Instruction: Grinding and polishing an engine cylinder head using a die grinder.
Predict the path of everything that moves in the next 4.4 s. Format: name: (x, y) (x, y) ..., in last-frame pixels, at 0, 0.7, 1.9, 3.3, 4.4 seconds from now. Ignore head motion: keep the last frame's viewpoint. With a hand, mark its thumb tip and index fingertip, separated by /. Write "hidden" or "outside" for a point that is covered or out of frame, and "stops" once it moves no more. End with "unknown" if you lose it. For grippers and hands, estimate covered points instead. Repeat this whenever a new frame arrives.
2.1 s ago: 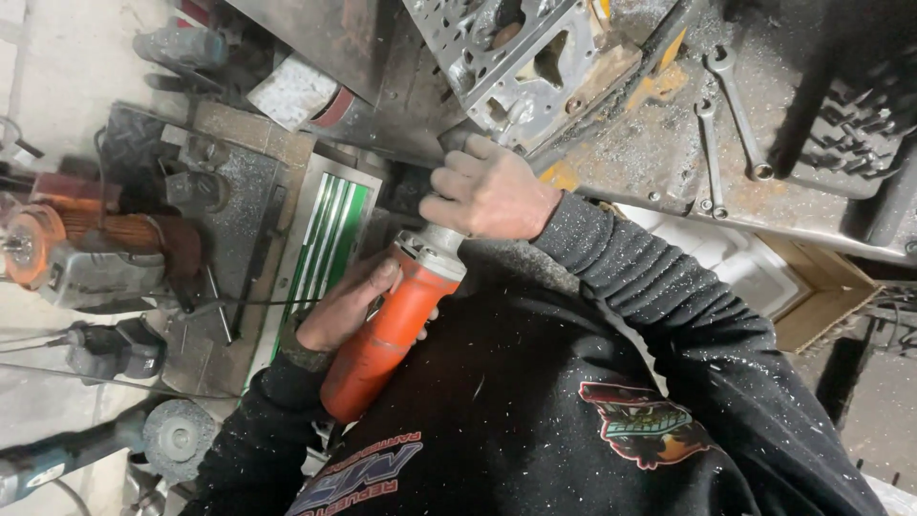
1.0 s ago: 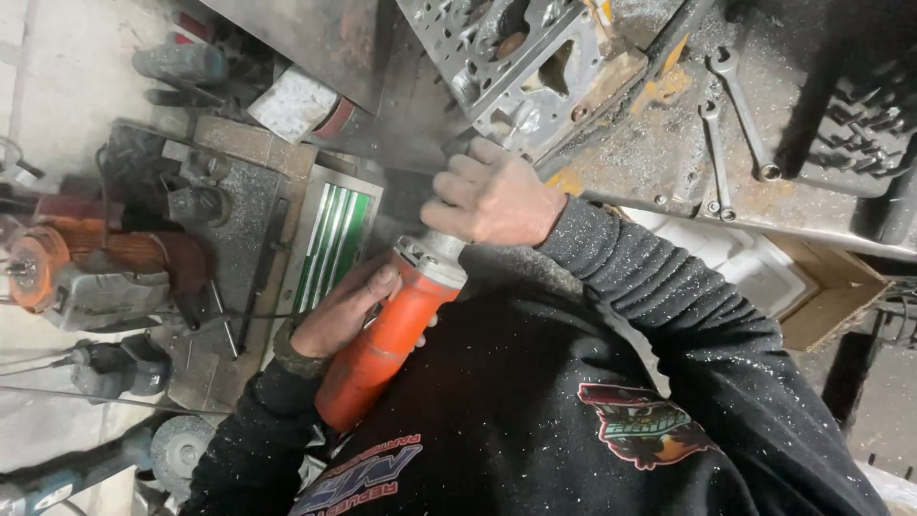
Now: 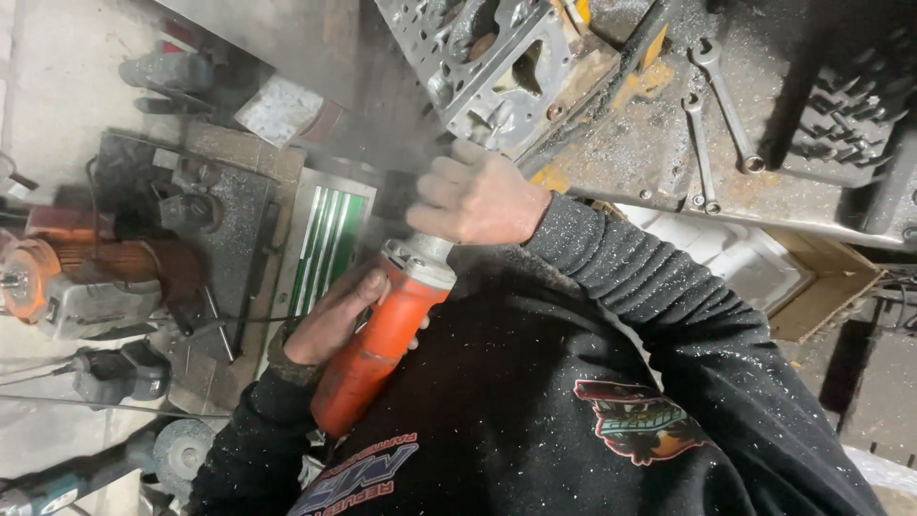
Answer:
left hand: (374, 275)/(380, 302) (383, 273)/(418, 278) (398, 274)/(393, 310) (376, 292)/(385, 317) (376, 281)/(405, 278)

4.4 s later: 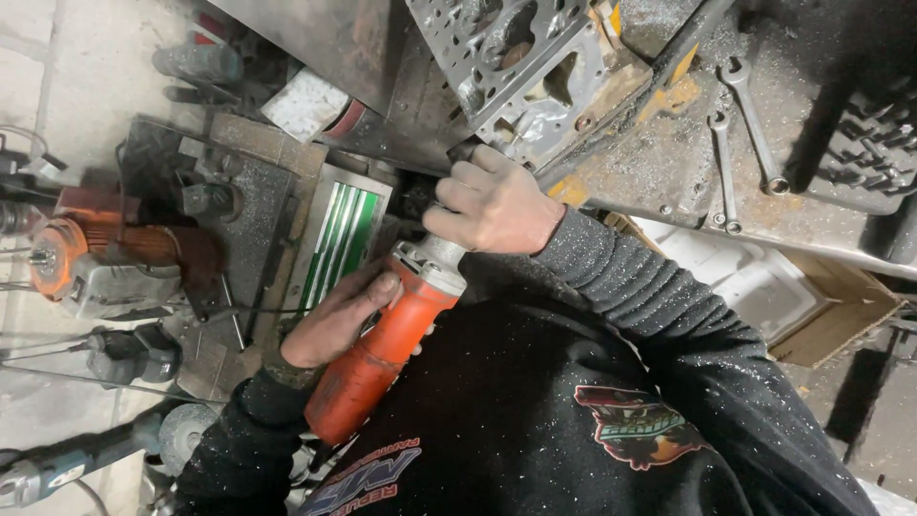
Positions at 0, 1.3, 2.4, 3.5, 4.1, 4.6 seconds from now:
orange die grinder: (411, 304) (413, 301) (404, 277) (407, 283) (414, 282) (423, 285)
left hand: (388, 282)/(417, 280) (391, 282)/(418, 264) (388, 252)/(385, 275) (389, 254)/(384, 290) (393, 255)/(406, 271) (403, 261)/(425, 273)
right hand: (429, 200)/(455, 219) (428, 191)/(457, 216) (449, 177)/(459, 200) (451, 183)/(464, 205) (456, 185)/(468, 200) (461, 206)/(477, 210)

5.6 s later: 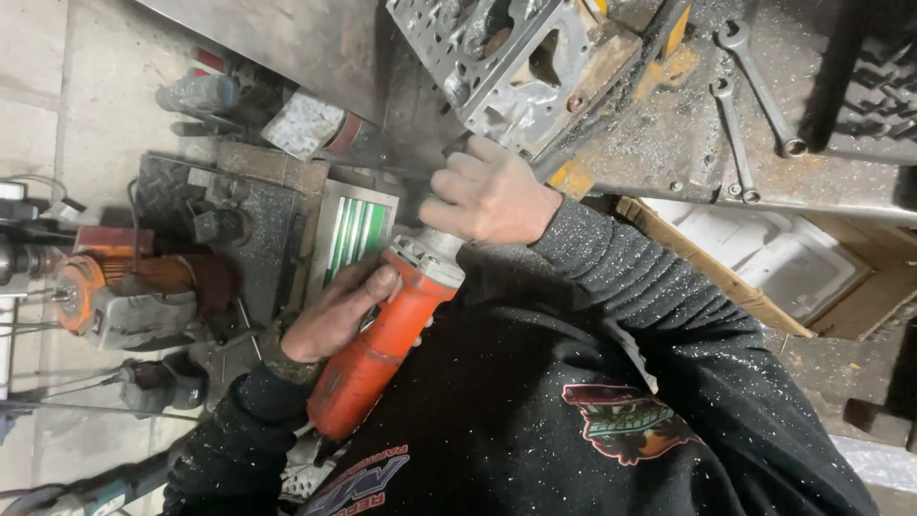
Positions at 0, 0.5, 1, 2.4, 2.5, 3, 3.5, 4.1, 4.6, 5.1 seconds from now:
left hand: (401, 275)/(402, 313) (387, 276)/(416, 268) (393, 277)/(399, 301) (403, 273)/(410, 300) (404, 271)/(410, 300) (399, 275)/(409, 300) (380, 280)/(410, 269) (394, 278)/(408, 294) (402, 282)/(407, 310) (398, 283)/(403, 312)

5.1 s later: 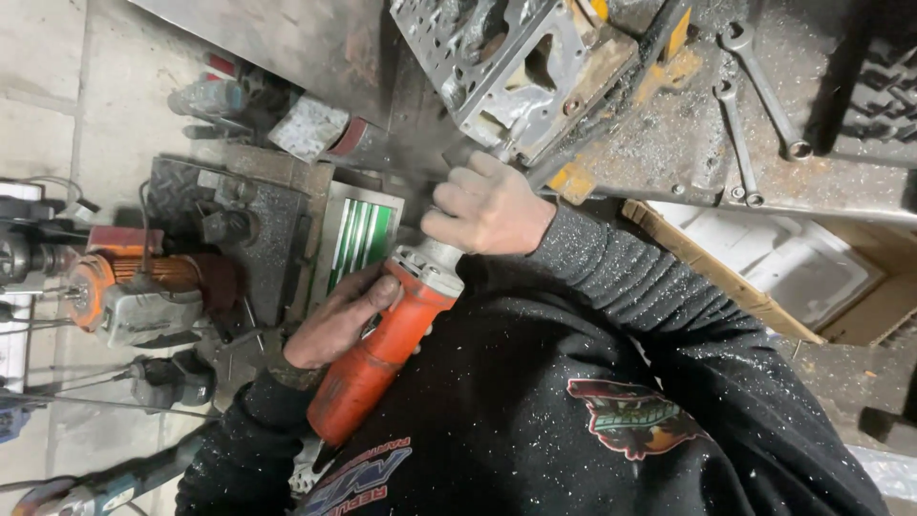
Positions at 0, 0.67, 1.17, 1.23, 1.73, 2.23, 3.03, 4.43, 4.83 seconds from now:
left hand: (397, 291)/(401, 319) (395, 284)/(409, 304) (383, 285)/(408, 287) (383, 285)/(407, 286) (377, 285)/(404, 289) (387, 287)/(401, 306) (387, 277)/(405, 299) (392, 280)/(416, 284) (382, 279)/(414, 272)

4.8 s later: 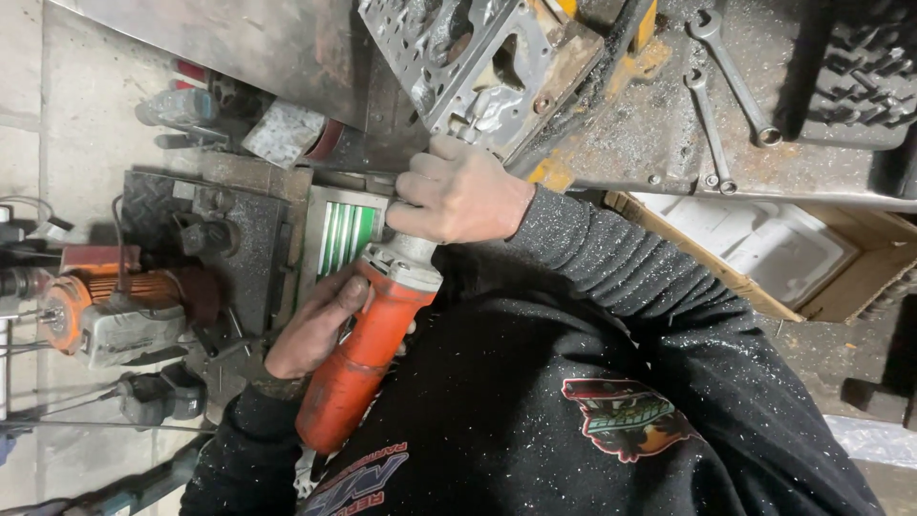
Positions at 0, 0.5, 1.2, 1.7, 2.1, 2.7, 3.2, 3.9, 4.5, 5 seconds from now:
orange die grinder: (388, 302) (393, 296) (391, 299) (403, 298) (401, 303) (407, 293) (405, 293) (408, 281) (410, 284) (415, 298)
left hand: (357, 285)/(391, 274) (380, 286)/(403, 303) (373, 282)/(390, 302) (378, 280)/(403, 284) (373, 273)/(393, 294) (382, 279)/(410, 285) (378, 278)/(407, 280) (377, 265)/(410, 256) (383, 265)/(414, 255) (383, 275)/(408, 251)
right hand: (391, 194)/(422, 212) (397, 197)/(429, 210) (398, 193)/(431, 214) (414, 199)/(444, 214) (407, 191)/(439, 213) (421, 197)/(448, 210) (407, 192)/(439, 209) (408, 180)/(435, 188) (404, 176)/(435, 188) (397, 188)/(420, 196)

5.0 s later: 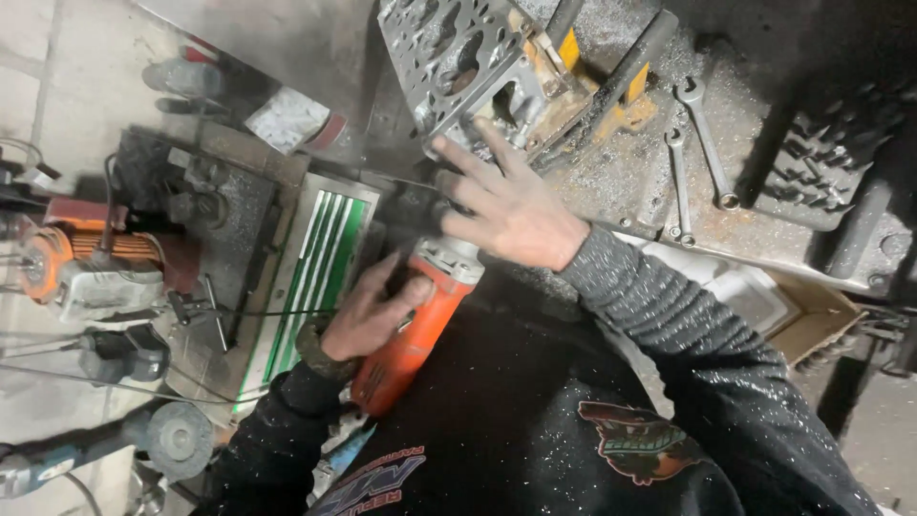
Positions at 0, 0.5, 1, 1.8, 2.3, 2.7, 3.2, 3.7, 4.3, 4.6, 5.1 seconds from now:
orange die grinder: (434, 295) (484, 222) (480, 254) (528, 279) (521, 278) (524, 278) (518, 283) (520, 282) (523, 284) stops
left hand: (405, 269)/(429, 249) (409, 279)/(412, 238) (434, 231)/(456, 206) (487, 205)/(494, 195) (483, 200)/(489, 197) (485, 197)/(487, 195) (482, 205)/(481, 210) (486, 202)/(485, 207) (489, 199)/(491, 204) stops
right hand: (441, 186)/(458, 198) (419, 237)/(418, 225) (493, 268)/(486, 217) (506, 299)/(497, 232) (505, 299)/(496, 231) (508, 300)/(502, 229) (516, 306)/(508, 237) (520, 305)/(514, 235) (518, 306)/(515, 235) (515, 309)/(508, 237) (526, 305)/(522, 237)

